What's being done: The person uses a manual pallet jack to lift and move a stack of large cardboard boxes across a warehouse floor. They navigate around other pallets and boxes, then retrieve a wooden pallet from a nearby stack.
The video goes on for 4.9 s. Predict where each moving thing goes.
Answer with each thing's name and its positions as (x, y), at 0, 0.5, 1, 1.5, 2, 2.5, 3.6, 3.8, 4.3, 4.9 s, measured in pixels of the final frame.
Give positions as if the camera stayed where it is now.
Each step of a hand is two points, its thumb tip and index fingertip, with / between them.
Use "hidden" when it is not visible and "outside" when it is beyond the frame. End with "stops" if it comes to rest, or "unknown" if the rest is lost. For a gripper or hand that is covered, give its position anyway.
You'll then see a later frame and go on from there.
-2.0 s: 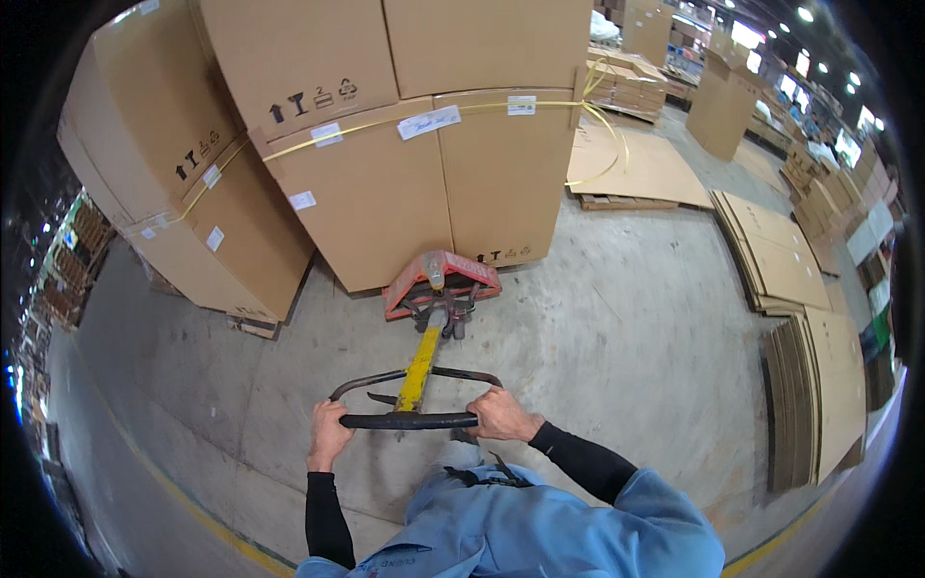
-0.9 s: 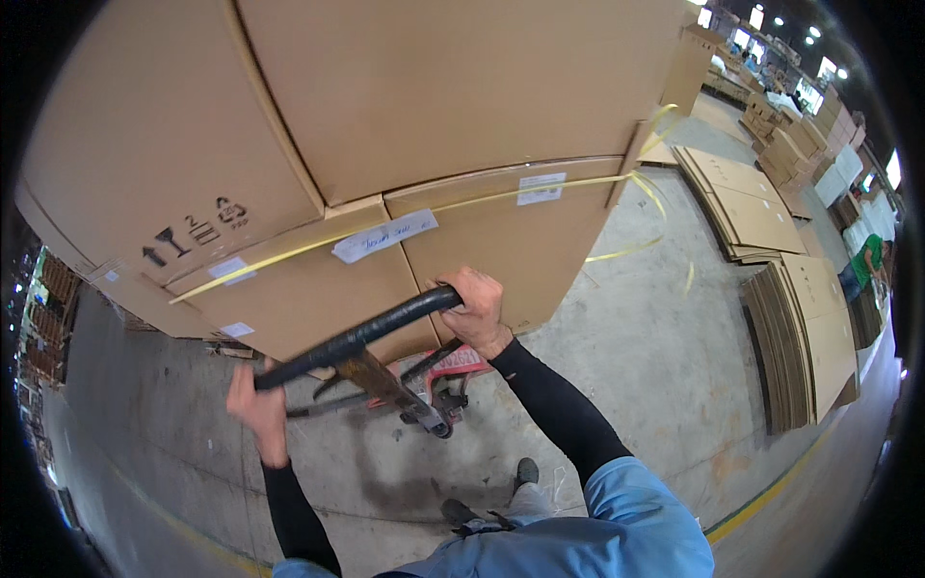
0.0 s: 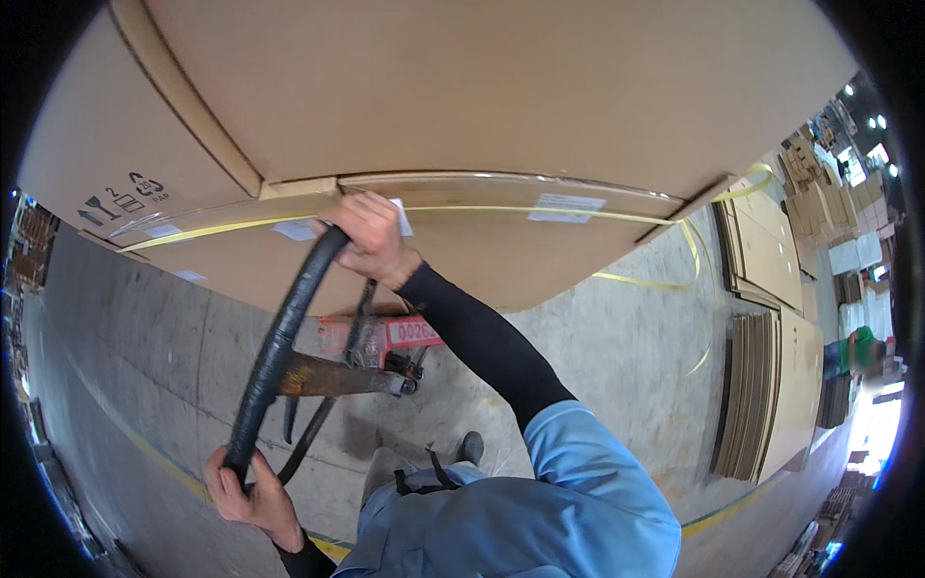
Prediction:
red manual pallet jack: (373, 364) (405, 398) (369, 418) (359, 423) (339, 431) (274, 442) (297, 454) (327, 453) (322, 436) (300, 405)
strapped stack of large cardboard boxes: (397, 173) (429, 190) (424, 186) (432, 170) (413, 156) (324, 181) (343, 191) (363, 190) (341, 187) (324, 161)
left hand: (245, 455)/(234, 457) (209, 441)/(196, 443) (161, 358)/(148, 360) (150, 309)/(143, 322) (161, 276)/(155, 289) (191, 282)/(185, 287) (215, 276)/(209, 279) (213, 267)/(206, 271) (211, 319)/(198, 309) (238, 357)/(228, 350)
right hand: (324, 233)/(331, 221) (336, 258)/(327, 238) (342, 294)/(345, 288) (335, 333)/(337, 329) (330, 372)/(329, 370) (347, 426)/(351, 425) (348, 458)/(353, 460) (366, 434)/(373, 436) (424, 349)/(433, 344) (458, 261)/(465, 262)

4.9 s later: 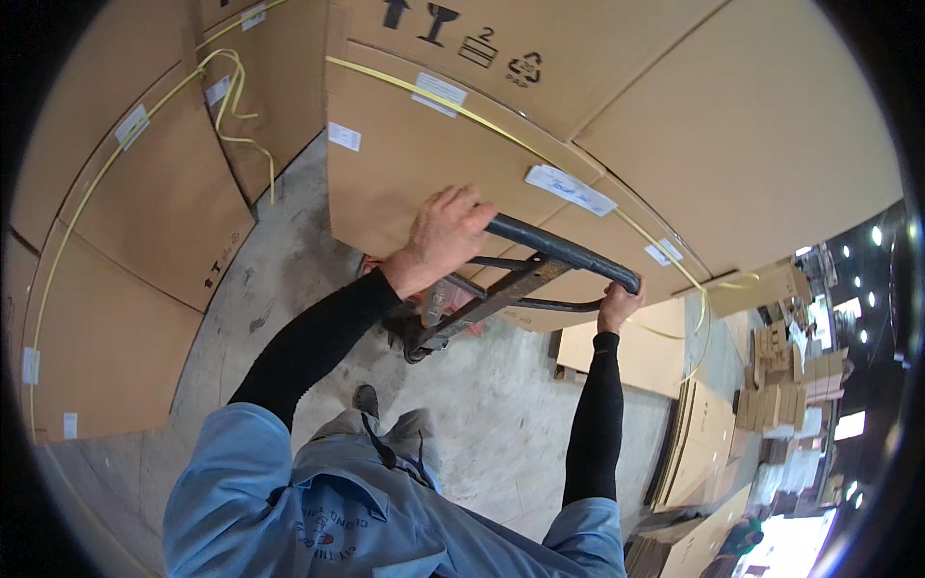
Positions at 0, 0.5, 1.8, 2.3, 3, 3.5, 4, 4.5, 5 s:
red manual pallet jack: (438, 315) (424, 329) (412, 301) (402, 386) (404, 473) (353, 560) outside outside hidden
strapped stack of large cardboard boxes: (571, 159) (584, 150) (594, 150) (558, 122) stops
left hand: (476, 228)/(483, 215) (476, 249)/(475, 239) (453, 179)/(439, 181) (406, 335)/(404, 331) (366, 537)/(362, 531) outside outside outside unknown
right hand: (620, 272)/(623, 275) (623, 277)/(620, 280) (589, 341)/(594, 341) (573, 415)/(577, 418) (448, 543)/(464, 533) outside outside outside unknown

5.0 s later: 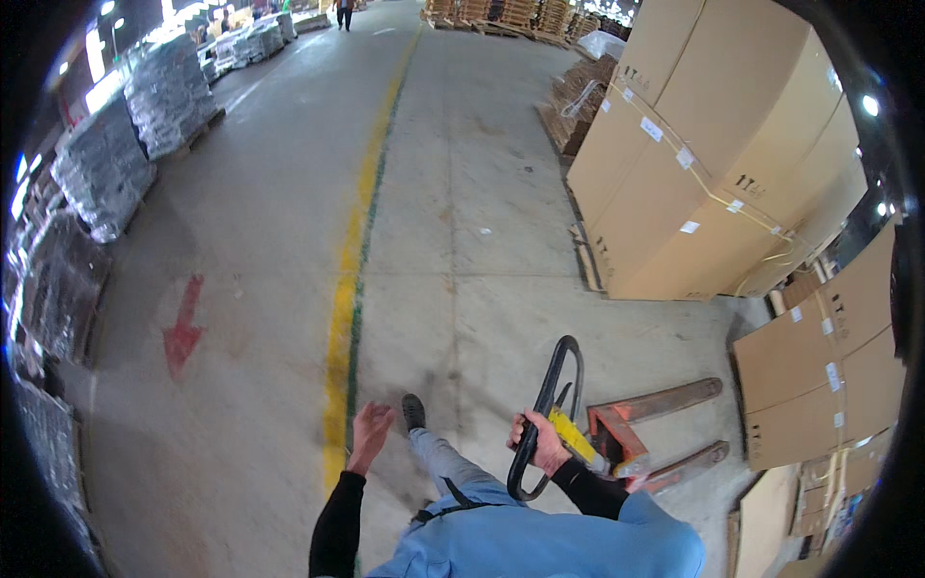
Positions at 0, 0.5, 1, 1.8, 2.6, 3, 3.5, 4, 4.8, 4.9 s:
red manual pallet jack: (614, 445) (552, 322) (492, 226) (465, 144) (454, 108) (458, 96) (462, 85) (466, 71) (481, 56) (483, 56)
left hand: (389, 417)/(386, 410) (299, 399)/(300, 406) (299, 258)/(291, 262) (316, 160)/(316, 174) (390, 77)/(387, 81) (367, 81)/(362, 87) (405, 71)/(403, 74) (422, 60)/(421, 61) (448, 51)/(446, 53) (451, 48)/(449, 50)
right hand: (529, 411)/(522, 422) (455, 268)/(447, 274) (453, 193)/(446, 197) (444, 147)/(440, 150) (459, 106)/(456, 111) (453, 98)/(450, 104) (460, 87)/(457, 92) (464, 78)/(463, 79) (479, 62)/(477, 65) (481, 62)/(479, 65)

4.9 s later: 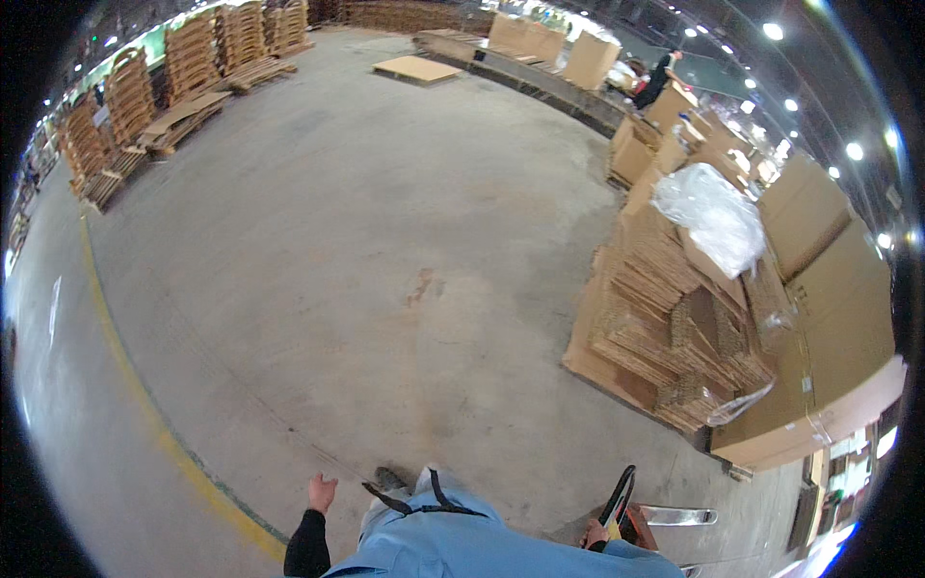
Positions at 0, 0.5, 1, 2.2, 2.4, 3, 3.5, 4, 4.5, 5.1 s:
red manual pallet jack: (636, 526) (568, 466) (458, 362) hidden hidden hidden hidden hidden hidden hidden
left hand: (336, 482)/(322, 476) (275, 441)/(268, 441) (229, 345)/(224, 349) (169, 241)/(166, 254) (166, 235)/(163, 247) (118, 227)/(114, 240) (104, 227)/(102, 240) (74, 234)/(74, 244) (61, 240)/(61, 248) (43, 249)/(42, 257)
right hand: (592, 514)/(587, 517) (535, 446)/(533, 454) (447, 366)/(445, 376) (180, 159)/(183, 162) (172, 167)/(176, 168) (179, 175)/(185, 177) (105, 175)/(108, 177) (114, 182)/(118, 182) (72, 205)/(74, 206) (69, 202)/(72, 202)

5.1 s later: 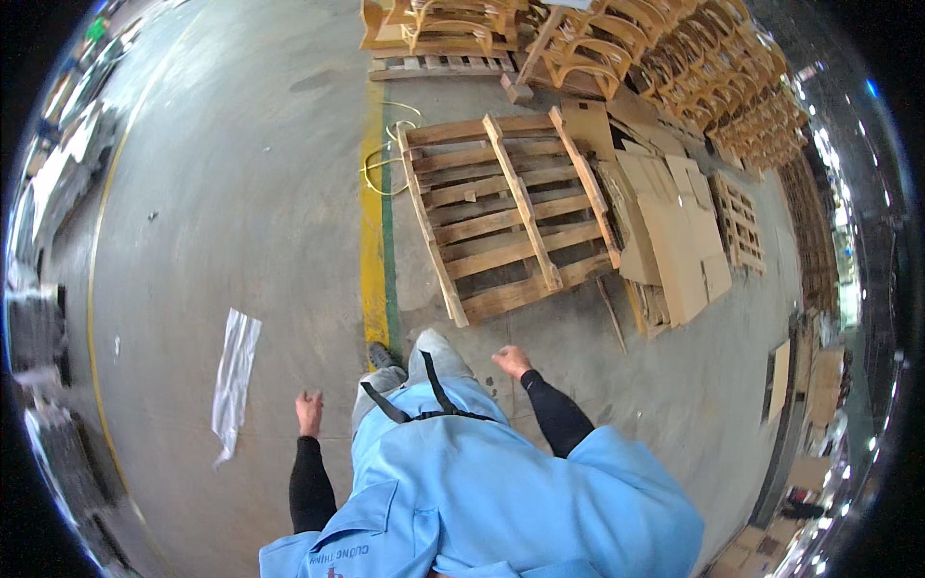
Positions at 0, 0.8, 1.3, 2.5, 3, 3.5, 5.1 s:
wooden pallet: (509, 214) (509, 214) (489, 229) (490, 230) (481, 277) (482, 357) outside
left hand: (318, 394)/(304, 391) (261, 338)/(255, 347) (228, 314)/(219, 322) (274, 203)/(273, 211) (268, 364)/(267, 366) (340, 447)/(336, 430) outside
right hand: (489, 357)/(496, 356) (416, 189)/(434, 191) (401, 199)/(411, 202) (433, 240)/(451, 246) (443, 341)/(456, 333) (493, 468)/(495, 448) (544, 571)/(531, 561)

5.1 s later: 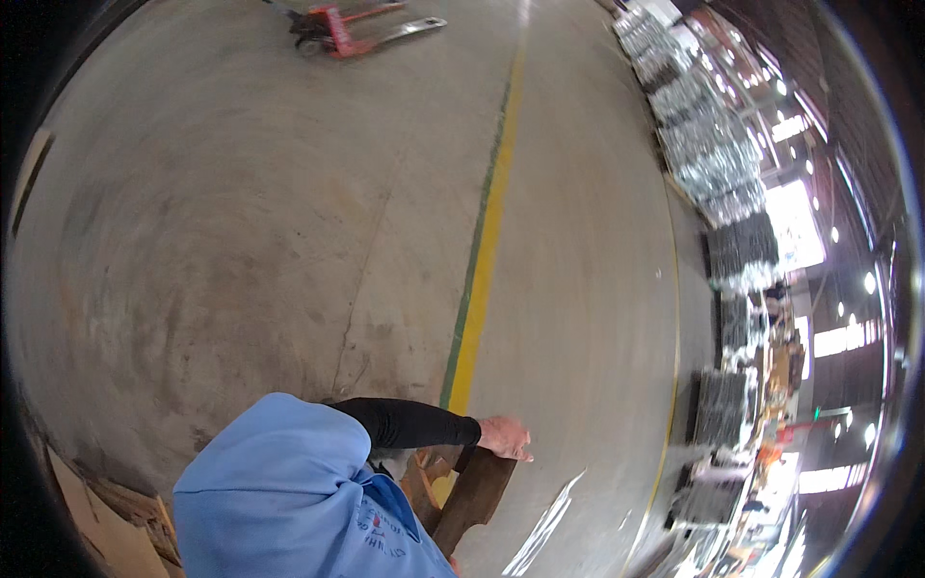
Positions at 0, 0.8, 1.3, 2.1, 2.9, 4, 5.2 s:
wooden pallet: (455, 499) (373, 237) (230, 114) (128, 63) (102, 54) hidden hidden
left hand: (528, 460)/(514, 447) (403, 161)/(390, 172) (222, 62)/(223, 77) (109, 55)/(111, 66) unknown
right hand: (428, 552)/(426, 541) (376, 273)/(377, 277) (262, 138)/(269, 148) (156, 53)/(161, 60) (122, 44)/(126, 48) unknown

